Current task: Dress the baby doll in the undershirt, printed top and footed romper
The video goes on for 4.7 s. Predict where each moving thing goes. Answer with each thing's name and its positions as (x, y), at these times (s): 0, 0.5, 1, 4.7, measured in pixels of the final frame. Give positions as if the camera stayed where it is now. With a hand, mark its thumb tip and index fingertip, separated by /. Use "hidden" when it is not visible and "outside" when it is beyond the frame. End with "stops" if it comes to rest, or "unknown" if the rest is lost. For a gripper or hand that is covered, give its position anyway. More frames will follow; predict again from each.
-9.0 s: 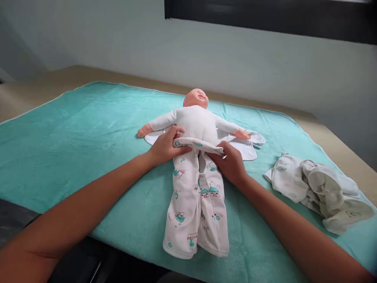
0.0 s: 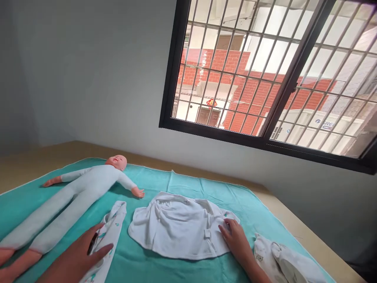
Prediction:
baby pants with teal and red print: hidden (167, 247) (175, 252) hidden
white baby undershirt: (180, 226) (199, 228) (215, 233) hidden
white wrap top with faint print: (289, 269) (289, 269) (289, 269) (296, 280)
right hand: (222, 220)/(223, 219) (224, 223)/(222, 219) (229, 219)/(227, 217) outside/(308, 264)

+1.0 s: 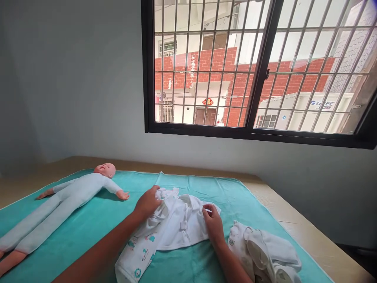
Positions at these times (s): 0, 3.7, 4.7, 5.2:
white wrap top with faint print: (264, 258) (268, 262) (230, 211) (174, 183)
left hand: (160, 201)/(162, 190) (229, 282)/(238, 259) unknown
right hand: (204, 208)/(203, 207) (289, 271)/(276, 244) (252, 146)/(255, 157) (219, 114)/(212, 117)

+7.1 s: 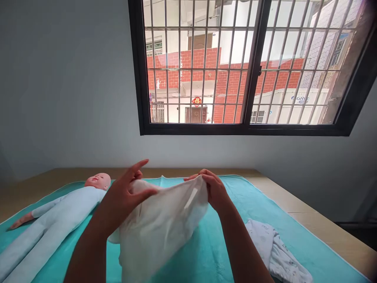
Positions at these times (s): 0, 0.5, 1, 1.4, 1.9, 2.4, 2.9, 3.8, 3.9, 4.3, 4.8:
white wrap top with faint print: (162, 220) (165, 208) (172, 238) (166, 231) (171, 228) (175, 229) (169, 231) (168, 223) stops
left hand: (153, 184)/(146, 163) (133, 182)/(135, 175) (137, 201)/(136, 200) (145, 196)/(144, 188) (133, 214)/(134, 213) (179, 211)/(178, 204) (164, 208)/(163, 201) (162, 202)/(160, 197) (162, 202)/(160, 197) (162, 202)/(160, 198) (167, 221)/(167, 216)
right hand: (200, 175)/(199, 181) (203, 224)/(192, 198) (203, 203)/(208, 203) (189, 192)/(189, 192) (200, 213)/(204, 212) (211, 197)/(208, 199) (172, 213)/(171, 207) (179, 202)/(179, 200) (179, 203)/(179, 201) (178, 203)/(179, 201) (178, 213)/(176, 212)

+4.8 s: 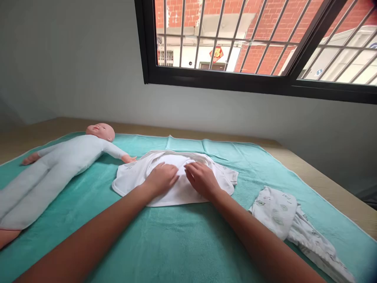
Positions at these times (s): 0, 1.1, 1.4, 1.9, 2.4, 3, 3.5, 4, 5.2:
white wrap top with faint print: (178, 179) (177, 181) (180, 182) (179, 182) (179, 183) (181, 183) (181, 183) (178, 191) (175, 188)
left hand: (177, 178)/(177, 174) (152, 206)/(147, 213) (127, 175)/(126, 180) (126, 176)/(118, 186) (125, 177)/(119, 183) (132, 210)/(150, 203) (137, 208)/(142, 212) (141, 188)/(146, 180) (138, 180)/(143, 176)
right hand: (190, 173)/(187, 171) (232, 195)/(231, 201) (239, 179)/(240, 177) (238, 180)/(238, 177) (246, 177)/(245, 172) (230, 206)/(222, 210) (241, 193)/(239, 201) (208, 181)/(200, 178) (166, 162)/(165, 157)

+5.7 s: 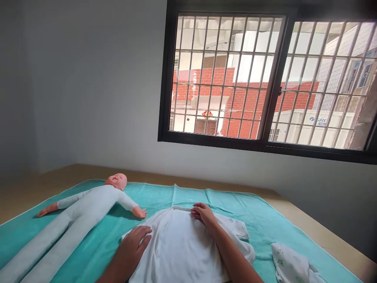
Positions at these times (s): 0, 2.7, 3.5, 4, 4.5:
baby doll: (87, 209) (183, 238) (190, 240) (199, 235) (203, 231)
white wrap top with faint print: (184, 244) (146, 250) (151, 246) (154, 239) (156, 233)
left hand: (150, 234)/(153, 232) (169, 276)/(176, 261) (139, 238)/(144, 234) unknown

